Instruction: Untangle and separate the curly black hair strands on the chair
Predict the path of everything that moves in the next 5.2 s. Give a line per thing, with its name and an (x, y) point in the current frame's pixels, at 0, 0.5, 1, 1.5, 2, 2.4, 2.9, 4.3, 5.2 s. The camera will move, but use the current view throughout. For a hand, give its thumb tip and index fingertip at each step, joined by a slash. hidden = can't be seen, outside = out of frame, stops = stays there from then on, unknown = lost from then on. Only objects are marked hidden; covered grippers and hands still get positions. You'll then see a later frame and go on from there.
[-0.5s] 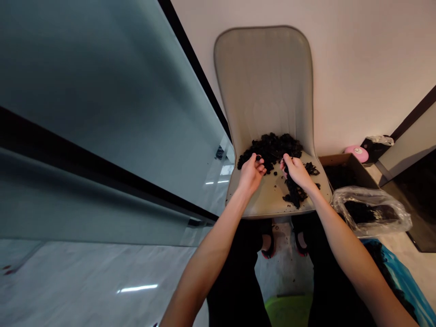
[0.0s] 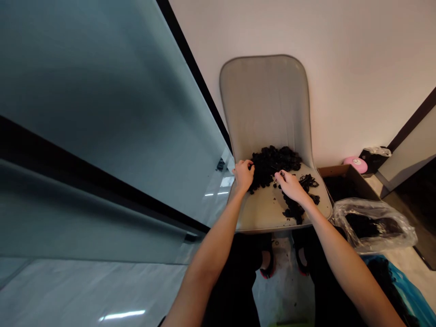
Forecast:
curly black hair strand bundle: (293, 205) (292, 197) (284, 191) (281, 190) (283, 193) (284, 195) (286, 195) (285, 196) (284, 192)
left hand: (252, 167)/(253, 164) (282, 177)/(282, 177) (274, 175)/(275, 172) (274, 174)/(275, 171) (277, 179)/(275, 174) (279, 181)/(278, 177) (275, 175)/(275, 176) (253, 170)/(254, 169) (279, 175)/(279, 176)
right hand: (275, 173)/(278, 181) (288, 159)/(282, 169) (285, 161)/(280, 171) (279, 171)/(278, 174) (278, 169)/(277, 175) (275, 176)/(278, 182) (276, 175)/(278, 185) (274, 174)/(274, 185) (281, 166)/(279, 172)

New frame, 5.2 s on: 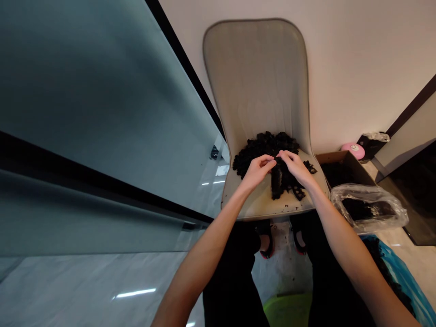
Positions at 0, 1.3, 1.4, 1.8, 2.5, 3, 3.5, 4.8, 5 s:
left hand: (276, 162)/(276, 163) (276, 163)/(274, 163) (278, 163)/(275, 164) (280, 160)/(273, 169) (279, 161)/(272, 173) (272, 157)/(271, 166) (272, 155)/(267, 167) (276, 168)/(276, 165) (271, 159)/(271, 159)
right hand: (279, 152)/(276, 159) (276, 154)/(273, 163) (274, 156)/(271, 166) (275, 154)/(277, 171) (273, 157)/(273, 171) (274, 154)/(274, 167) (277, 152)/(279, 167) (273, 160)/(281, 173) (273, 156)/(282, 173)

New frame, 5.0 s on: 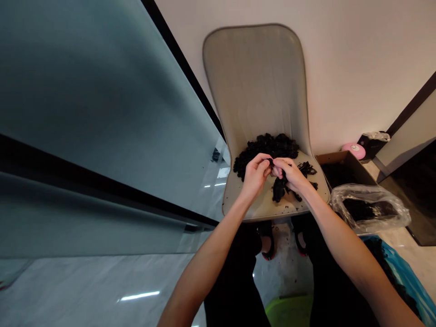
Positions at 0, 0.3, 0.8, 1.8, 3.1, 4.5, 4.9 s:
left hand: (269, 161)/(270, 161) (257, 151)/(257, 157) (264, 159)/(262, 154) (271, 170)/(268, 172) (269, 172)/(271, 173) (265, 172)/(267, 175) (264, 174)/(266, 176)
right hand: (271, 158)/(281, 174) (271, 158)/(279, 175) (275, 155)/(273, 168) (271, 168)/(273, 175) (269, 174)/(275, 178) (267, 178)/(270, 178) (267, 178)/(270, 179)

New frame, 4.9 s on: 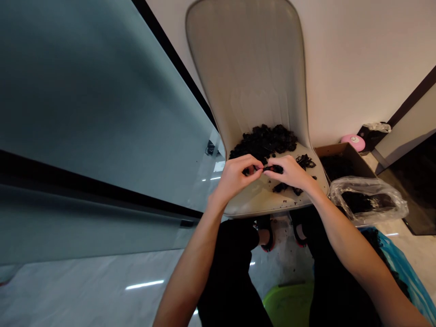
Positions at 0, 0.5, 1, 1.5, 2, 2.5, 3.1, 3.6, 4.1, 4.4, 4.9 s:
curly black hair strand bundle: (281, 180) (281, 180) (280, 179) (281, 178) (283, 180) (286, 185) (269, 183) (268, 182) (271, 183) (271, 183) (279, 180)
left hand: (260, 169)/(263, 171) (261, 172)/(260, 176) (258, 168)/(258, 171) (262, 166)/(266, 160) (265, 170)/(263, 174) (268, 175)/(267, 183) (264, 163)/(263, 172) (266, 168)/(264, 177) (256, 161)/(255, 170) (251, 159)/(251, 169) (255, 166)/(253, 177)
right hand: (263, 173)/(268, 173) (261, 176)/(263, 174) (257, 166)/(265, 173) (260, 165)/(265, 169) (262, 172)/(267, 174) (264, 173)/(268, 182) (269, 155)/(270, 165) (267, 159)/(271, 166) (261, 155)/(259, 164) (255, 166)/(251, 162) (264, 156)/(267, 156)

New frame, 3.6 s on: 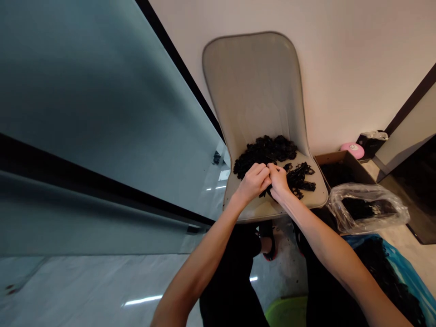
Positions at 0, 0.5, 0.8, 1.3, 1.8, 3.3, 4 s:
curly black hair strand bundle: (269, 187) (272, 188) (272, 188) (278, 184) (280, 179) (281, 179) (281, 187)
left hand: (267, 174)/(266, 182) (258, 168)/(257, 176) (254, 166)/(253, 175) (257, 172)/(255, 181) (231, 157)/(232, 171) (273, 169)/(273, 168) (269, 170)/(270, 165)
right hand: (268, 166)/(271, 172) (262, 162)/(261, 170) (257, 172)/(253, 168) (265, 163)/(267, 163) (278, 148)/(282, 156) (272, 155)/(266, 154) (268, 163)/(271, 172)

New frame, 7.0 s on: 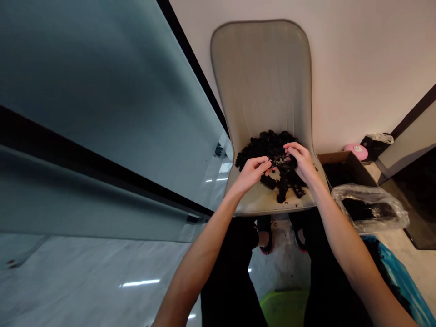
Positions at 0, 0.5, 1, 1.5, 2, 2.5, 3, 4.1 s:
curly black hair strand bundle: (285, 177) (279, 177) (281, 182) (282, 179) (280, 178) (283, 178) (279, 180) (280, 185)
left hand: (274, 162)/(269, 173) (262, 155)/(272, 153) (270, 154)/(276, 153) (271, 155)/(271, 169) (275, 155)/(270, 167) (269, 152)/(271, 154) (273, 155)/(271, 161) (276, 159)/(273, 163)
right hand: (287, 149)/(283, 149) (290, 149)/(286, 154) (273, 160)/(278, 171) (275, 157)/(285, 168) (275, 153)/(280, 165) (281, 151)/(281, 161) (271, 164)/(268, 161) (273, 156)/(280, 175)

